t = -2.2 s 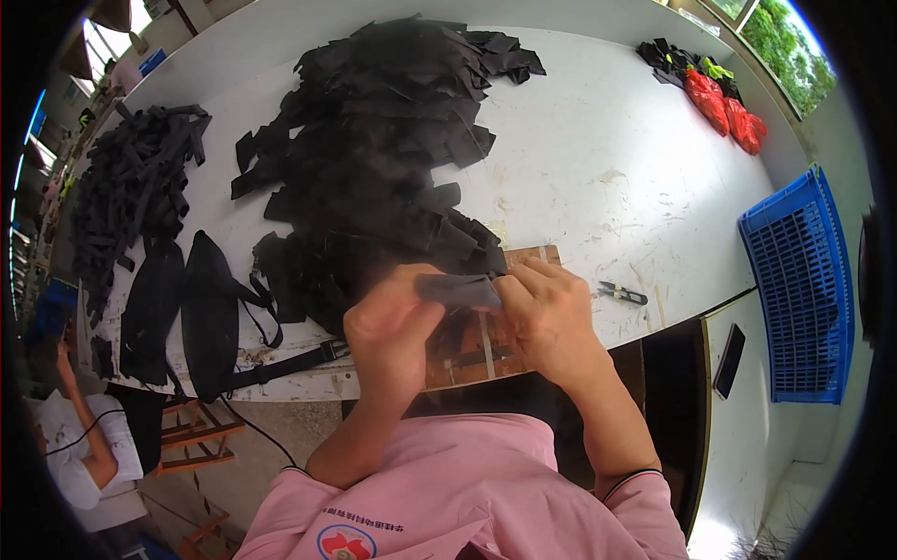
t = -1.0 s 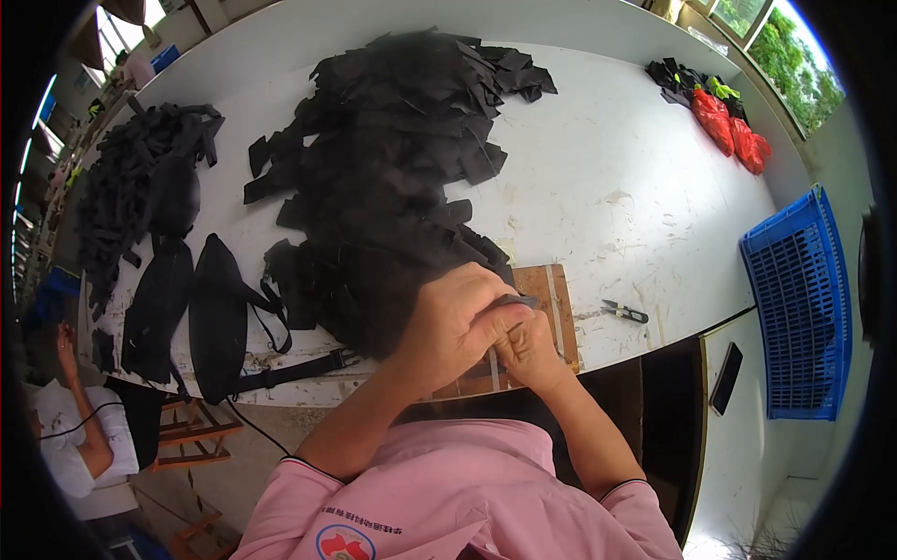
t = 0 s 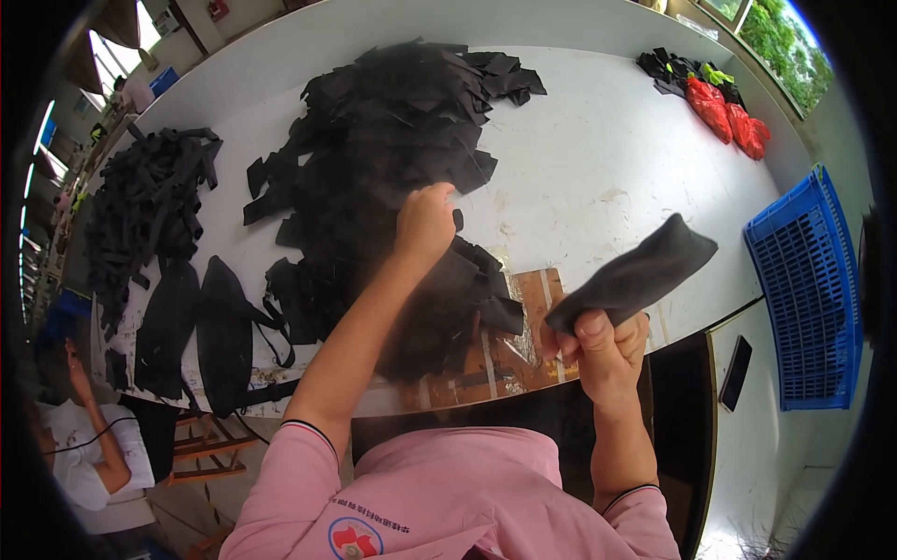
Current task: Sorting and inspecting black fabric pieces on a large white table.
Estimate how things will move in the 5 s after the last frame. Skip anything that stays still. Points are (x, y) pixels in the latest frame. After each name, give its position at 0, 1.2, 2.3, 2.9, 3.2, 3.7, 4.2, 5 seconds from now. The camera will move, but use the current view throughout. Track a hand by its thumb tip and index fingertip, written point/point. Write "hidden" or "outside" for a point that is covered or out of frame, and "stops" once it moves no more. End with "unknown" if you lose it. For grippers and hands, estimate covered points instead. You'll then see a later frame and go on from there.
black fabric sleeve: hidden (467, 409) (445, 384) (445, 391) (466, 404) (487, 326) (456, 299) (475, 315)
left hand: (451, 205)/(450, 198) (432, 396)/(443, 388) (436, 395)/(429, 391) (434, 391)/(426, 368) (459, 414)/(458, 372) (437, 298)/(487, 270) (425, 299)/(446, 273) (464, 320)/(465, 299)
right hand: (585, 315)/(562, 347) (474, 395)/(470, 397) (454, 394)/(457, 384) (463, 380)/(459, 391) (480, 379)/(477, 389) (504, 269)/(504, 298) (476, 289)/(484, 314) (474, 336)/(498, 333)

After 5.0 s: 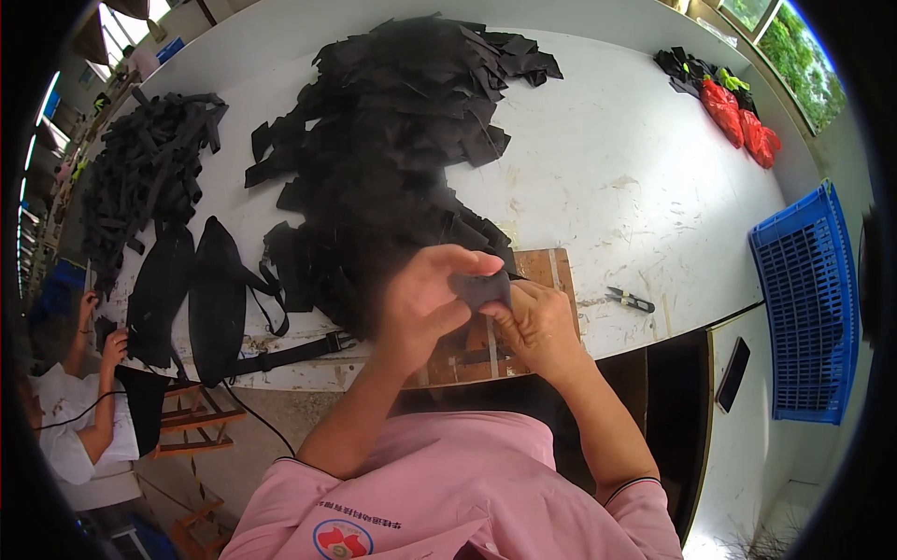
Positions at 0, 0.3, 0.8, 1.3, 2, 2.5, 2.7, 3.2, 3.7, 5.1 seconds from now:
black fabric sleeve: (482, 288) (513, 291) (473, 296) (678, 217) hidden hidden hidden hidden hidden hidden
black fabric sleeve: hidden hidden hidden hidden hidden (431, 271) (425, 311) (436, 315) (411, 324) (469, 385)
left hand: (473, 291)/(475, 269) (519, 307)/(514, 298) (437, 272)/(453, 271) (474, 209)/(470, 201) (475, 216)/(478, 199) (421, 247)/(420, 243) (421, 282)/(417, 274) (400, 363)/(398, 330) (391, 346)/(392, 335) (462, 388)/(467, 352)
right hand: (479, 312)/(504, 310) (489, 314)/(491, 308) (470, 318)/(503, 319) (620, 247)/(576, 287) (569, 407)/(562, 423) (512, 394)/(515, 392) (446, 370)/(451, 367) (440, 314)/(436, 332) (449, 339)/(453, 346) (483, 350)/(476, 360)

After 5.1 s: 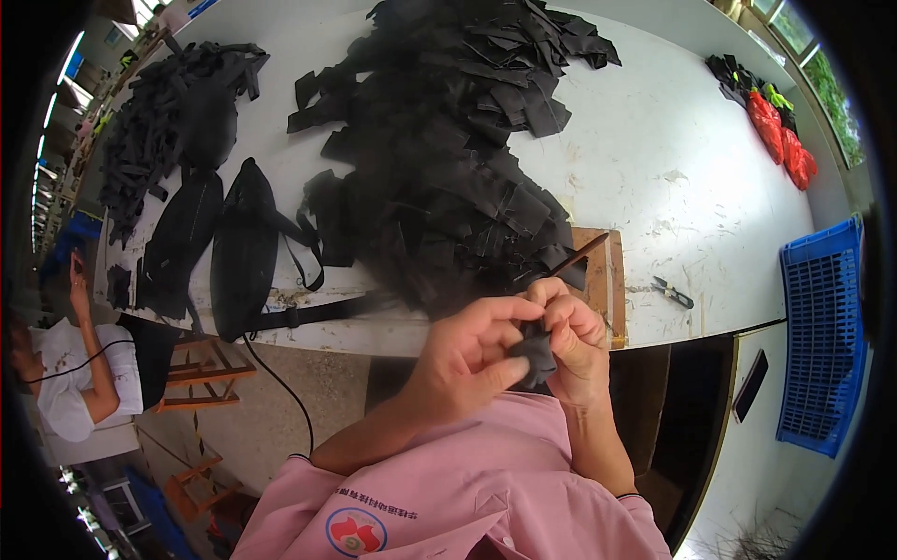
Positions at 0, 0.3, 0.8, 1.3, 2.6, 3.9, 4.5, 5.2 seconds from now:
black fabric sleeve: (533, 356) (559, 309) (555, 250) (560, 263) (570, 273) (729, 252) hidden hidden
black fabric sleeve: hidden hidden hidden hidden hidden hidden (484, 305) (531, 377)
left hand: (524, 358)/(535, 320) (554, 281)/(557, 270) (527, 237)/(549, 226) (550, 251)/(547, 225) (596, 272)/(583, 255) (453, 298)/(436, 276) (466, 301)/(458, 297) (523, 339)/(522, 327)
right hand: (554, 319)/(542, 329) (593, 292)/(588, 307) (576, 233)/(571, 266) (574, 242)/(564, 266) (545, 290)/(549, 291) (706, 266)/(665, 311) (535, 377)/(554, 345) (527, 364)/(537, 359)

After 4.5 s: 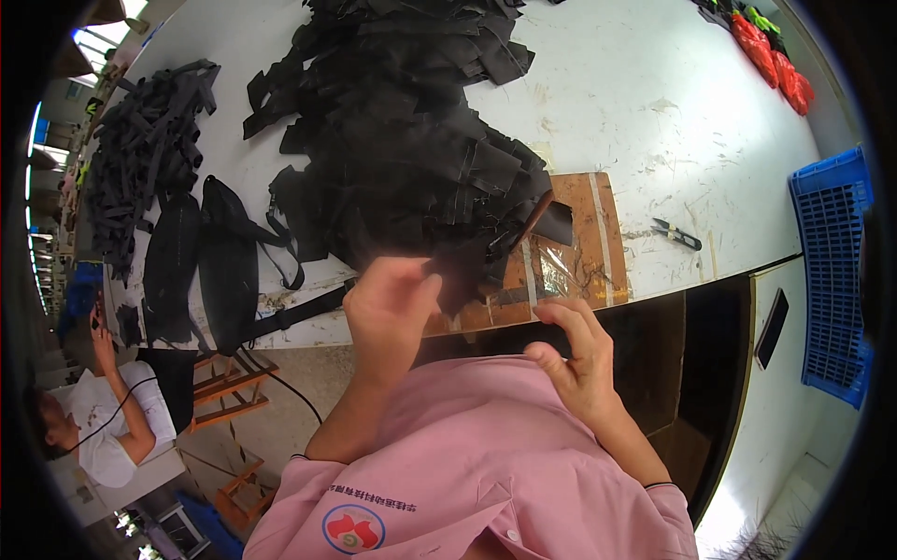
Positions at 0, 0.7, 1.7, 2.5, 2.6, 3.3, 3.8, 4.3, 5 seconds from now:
black fabric sleeve: (455, 280) (512, 356) (493, 296) (505, 266) (500, 268) (513, 306) (502, 295) (542, 292) (536, 208)
left hand: (435, 279)/(426, 276) (493, 317)/(492, 303) (492, 317)/(487, 310) (483, 325)/(484, 306) (493, 315)/(487, 293) (498, 364)/(513, 292) (483, 297)/(463, 274) (529, 304)/(539, 277) (501, 179)/(547, 148)
right hand: (527, 348)/(544, 311) (507, 341)/(521, 332) (491, 331)/(504, 302) (519, 303)/(524, 300) (508, 305)/(508, 305) (536, 310)/(526, 319) (516, 284)/(522, 292) (554, 280)/(564, 288) (558, 173)/(552, 216)

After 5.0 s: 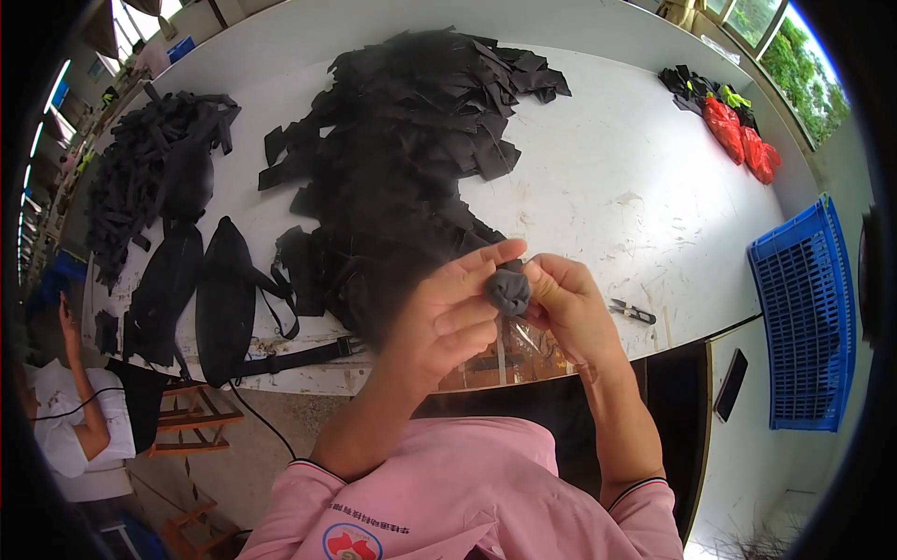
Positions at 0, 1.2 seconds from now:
left hand: (484, 267)/(520, 243) (460, 319)/(459, 291)
right hand: (527, 263)/(520, 296) (488, 324)/(513, 314)

